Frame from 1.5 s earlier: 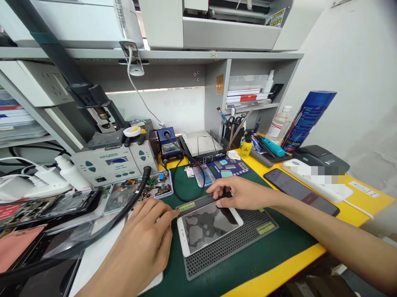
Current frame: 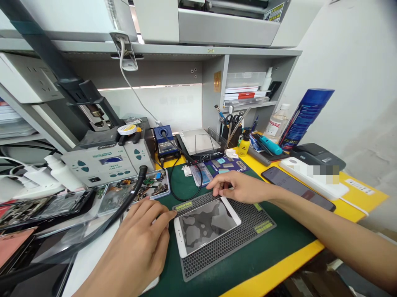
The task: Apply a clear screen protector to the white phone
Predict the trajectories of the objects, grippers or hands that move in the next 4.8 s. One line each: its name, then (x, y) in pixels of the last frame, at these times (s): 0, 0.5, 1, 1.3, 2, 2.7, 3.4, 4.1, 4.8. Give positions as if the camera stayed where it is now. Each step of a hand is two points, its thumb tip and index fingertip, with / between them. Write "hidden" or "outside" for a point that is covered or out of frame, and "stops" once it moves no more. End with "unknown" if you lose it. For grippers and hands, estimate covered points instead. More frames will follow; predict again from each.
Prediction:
left hand: (165, 224)/(179, 216) (165, 223)/(180, 217) (167, 224)/(180, 219) (168, 224)/(180, 220) (169, 225)/(181, 215) (173, 227)/(186, 215) stops
right hand: (222, 196)/(207, 192) (219, 207)/(205, 193) (219, 213)/(205, 196) (225, 216)/(205, 197) (235, 216)/(209, 199) (217, 220)/(204, 198) (232, 221)/(208, 199) (208, 223)/(202, 197) (217, 233)/(202, 199)

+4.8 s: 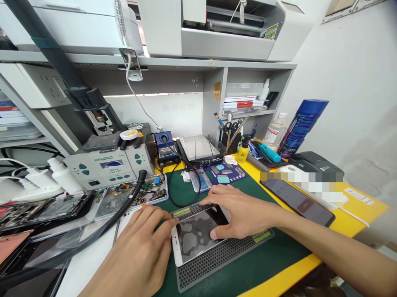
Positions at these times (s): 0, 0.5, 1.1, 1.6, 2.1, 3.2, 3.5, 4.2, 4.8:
left hand: (169, 232)/(182, 224) (169, 233)/(182, 224) (167, 231)/(180, 223) (166, 231)/(179, 224) (168, 233)/(181, 227) (169, 263)/(196, 231) (167, 263)/(194, 240) (149, 257)/(177, 242) (166, 270)/(197, 241)
right hand: (213, 241)/(200, 205) (227, 236)/(203, 206) (236, 233)/(207, 206) (231, 238)/(205, 206) (226, 247)/(202, 206) (210, 215)/(203, 202) (211, 213)/(204, 202) stops

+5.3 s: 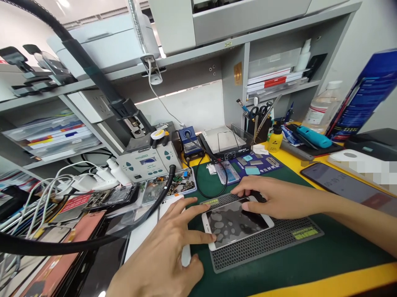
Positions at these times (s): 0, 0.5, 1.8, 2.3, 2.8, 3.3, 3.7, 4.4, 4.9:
left hand: (183, 262)/(219, 241) (192, 266)/(225, 224) (189, 248)/(219, 222) (192, 259)/(225, 227) (192, 243)/(218, 216) (195, 251)/(224, 217) (192, 244)/(215, 215) (194, 242)/(214, 213) (198, 248)/(224, 219)
right hand: (243, 207)/(233, 195) (244, 208)/(233, 197) (244, 209)/(233, 197) (246, 210)/(233, 199) (246, 210)/(234, 198) (247, 211)/(234, 199) (247, 207)/(234, 199) (245, 195)/(232, 197) (247, 196)/(233, 196)

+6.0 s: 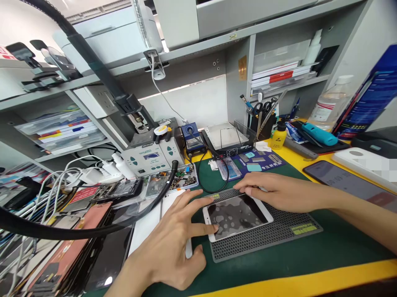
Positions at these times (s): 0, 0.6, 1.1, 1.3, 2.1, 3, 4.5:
left hand: (190, 250)/(221, 230) (196, 257)/(226, 227) (195, 249)/(221, 222) (192, 255)/(222, 233) (202, 263)/(237, 239) (224, 253)/(262, 229) (208, 215)/(222, 202)
right hand: (244, 191)/(234, 190) (243, 192)/(234, 191) (243, 193)/(234, 191) (243, 194)/(234, 191) (243, 193)/(233, 192) (247, 188)/(233, 188) (272, 224)/(238, 187)

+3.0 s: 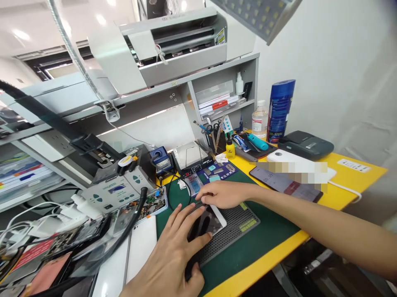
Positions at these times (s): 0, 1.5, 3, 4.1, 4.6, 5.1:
left hand: (184, 268)/(216, 235) (169, 235)/(181, 219) (160, 245)/(172, 228) (171, 255)/(187, 230) (179, 248)/(191, 223) (173, 243)/(185, 222)
right hand: (203, 200)/(195, 203) (219, 228)/(199, 200) (204, 216)/(197, 203) (190, 215)/(194, 201) (200, 204)/(196, 202) (200, 202)/(196, 200)

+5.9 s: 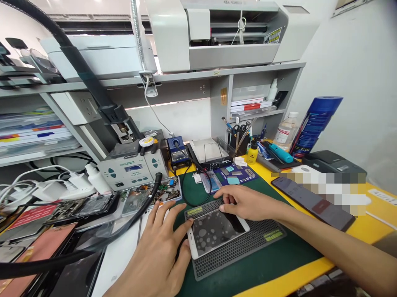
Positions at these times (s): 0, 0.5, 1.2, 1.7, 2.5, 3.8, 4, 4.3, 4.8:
left hand: (183, 240)/(196, 223) (182, 241)/(196, 223) (183, 246)/(199, 220) (180, 257)/(198, 241) (181, 281)/(204, 264) (198, 269)/(218, 254) (199, 269)/(220, 252) (196, 258)/(222, 249) (218, 258)/(239, 245)
right hand: (220, 208)/(215, 199) (228, 202)/(218, 200) (223, 199)/(217, 198) (222, 199)/(217, 198) (223, 202)/(218, 199) (225, 205)/(216, 200) (226, 205)/(217, 200) (228, 206)/(217, 201) (231, 207)/(218, 201)

